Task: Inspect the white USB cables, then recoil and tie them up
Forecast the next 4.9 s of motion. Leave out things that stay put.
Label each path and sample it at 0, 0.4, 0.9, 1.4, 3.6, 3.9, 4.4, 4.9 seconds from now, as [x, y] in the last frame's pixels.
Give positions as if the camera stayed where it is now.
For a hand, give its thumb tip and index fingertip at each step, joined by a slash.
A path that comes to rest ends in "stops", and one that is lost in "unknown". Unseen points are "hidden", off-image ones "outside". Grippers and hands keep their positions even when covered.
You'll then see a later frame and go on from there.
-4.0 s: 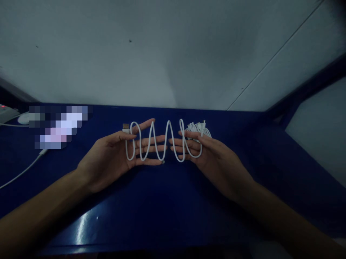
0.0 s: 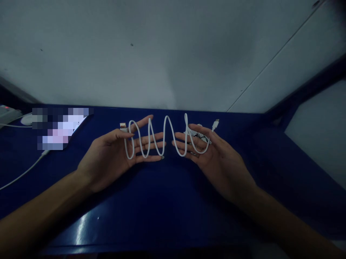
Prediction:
white USB cable: [165, 137] [167, 136] [163, 141] [161, 142] [138, 164] [146, 159] [145, 163] [152, 168]
left hand: [136, 135]/[147, 118] [136, 134]/[148, 118] [139, 133]/[150, 118] [136, 134]/[151, 118] [162, 173]/[155, 175] [156, 170]/[157, 163] [161, 172]/[159, 167] [160, 176]/[165, 150]
right hand: [211, 126]/[192, 127] [212, 126]/[194, 127] [195, 128]/[178, 129] [196, 129]/[177, 132] [121, 174]/[113, 167] [142, 153]/[137, 153] [152, 160]/[150, 162] [141, 169]/[151, 163]

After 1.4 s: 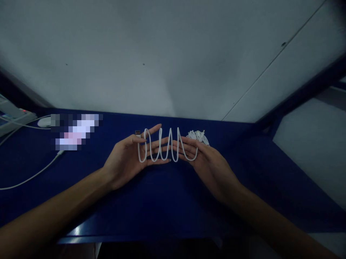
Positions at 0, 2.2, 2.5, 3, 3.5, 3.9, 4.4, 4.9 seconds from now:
white USB cable: [167, 145] [149, 161] [155, 158] [154, 161] [159, 165] [160, 166] [161, 166] [165, 166]
left hand: [149, 139]/[158, 125] [168, 168]/[162, 170] [163, 167]/[163, 162] [167, 168]/[164, 165] [166, 171]/[168, 152] [164, 155]/[160, 180] [168, 160]/[157, 175] [171, 160]/[160, 176]
right hand: [194, 136]/[179, 138] [146, 164]/[137, 161] [154, 153]/[149, 153] [160, 159]/[158, 160] [152, 166]/[158, 162] [162, 154]/[170, 165] [164, 152]/[170, 166] [163, 151]/[176, 167]

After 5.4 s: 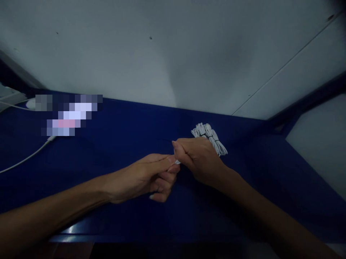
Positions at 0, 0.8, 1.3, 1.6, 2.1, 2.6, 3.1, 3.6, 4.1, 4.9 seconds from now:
white USB cable: [176, 161] [151, 125] [162, 137] [165, 139] [166, 142] [173, 158] [174, 160] [177, 156] [173, 153] [166, 147]
black twist tie: hidden hidden [159, 142] [160, 143] [160, 148] [165, 158] [168, 156] [167, 156] [169, 145] [167, 140]
left hand: [182, 157]/[164, 175] [154, 125]/[148, 140] [165, 139]/[158, 154] [164, 142]/[159, 159] [163, 137]/[161, 159] [168, 151]/[154, 172] [172, 155]/[163, 175] [173, 150]/[174, 170] [175, 152]/[173, 150] [168, 143]/[168, 142]
right hand: [173, 144]/[186, 163] [171, 143]/[171, 145] [158, 150]/[164, 159] [161, 147]/[169, 159] [158, 157]/[164, 162] [168, 152]/[169, 155] [171, 149]/[172, 155] [170, 143]/[171, 150] [169, 142]/[170, 146] [169, 145]/[169, 150]

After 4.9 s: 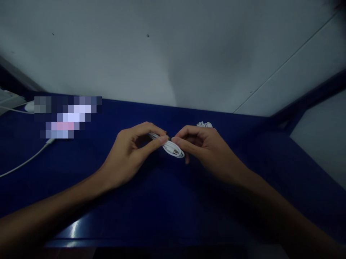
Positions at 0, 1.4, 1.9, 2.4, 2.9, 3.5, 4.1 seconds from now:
white USB cable: [168, 145] [169, 147] [175, 152] [175, 151] [176, 149] [175, 139] [175, 145]
black twist tie: [169, 138] [173, 140] [173, 140] [173, 141] [172, 141] [174, 138] [174, 145]
left hand: [170, 141]/[171, 140] [170, 144]/[173, 142] [171, 150]/[183, 141] [169, 146]/[175, 146] [175, 156]/[185, 159] [170, 150]/[181, 150] [172, 141]/[172, 141]
right hand: [171, 143]/[172, 148] [170, 136]/[170, 145] [171, 139]/[173, 147] [171, 137]/[174, 146] [175, 139]/[178, 146] [179, 135]/[179, 139] [174, 141]/[178, 146]

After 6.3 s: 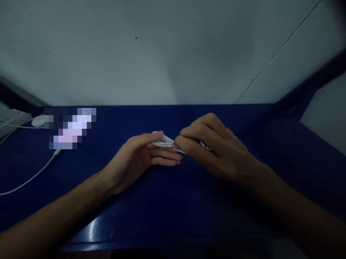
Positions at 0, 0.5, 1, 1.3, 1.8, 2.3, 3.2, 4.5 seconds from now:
white USB cable: [168, 142] [159, 161] [164, 144] [162, 137] [170, 148] [163, 134] [169, 147] [169, 140]
left hand: [168, 133]/[175, 147] [173, 151]/[167, 173] [170, 145]/[178, 144] [169, 146]/[171, 144] [162, 149]/[178, 139] [168, 137]/[175, 133] [172, 144]/[174, 117] [166, 143]/[167, 111]
right hand: [182, 142]/[175, 156] [168, 169]/[170, 176] [169, 141]/[170, 149] [170, 134]/[173, 142] [168, 136]/[168, 145] [175, 134]/[170, 136] [170, 142]/[174, 147] [171, 135]/[172, 139]

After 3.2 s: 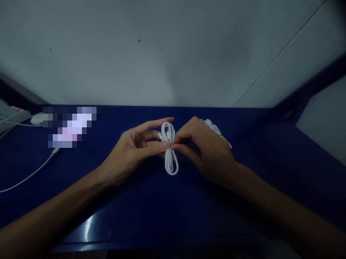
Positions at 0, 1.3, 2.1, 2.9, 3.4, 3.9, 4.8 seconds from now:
white USB cable: [169, 147] [170, 141] [172, 138] [167, 133] [170, 136] [171, 135] [174, 146]
black twist tie: [171, 146] [170, 137] hidden [170, 140] [170, 141] [171, 140] [173, 139]
left hand: [172, 145]/[175, 119] [167, 144]/[168, 113] [167, 136]/[173, 130] [166, 137]/[179, 151] [168, 139]/[178, 152] [167, 139]/[177, 143] [172, 139]/[175, 118]
right hand: [171, 143]/[174, 148] [172, 136]/[172, 140] [169, 138]/[172, 140] [176, 137]/[173, 140] [179, 138]/[175, 144] [183, 137]/[177, 145] [177, 137]/[180, 149]

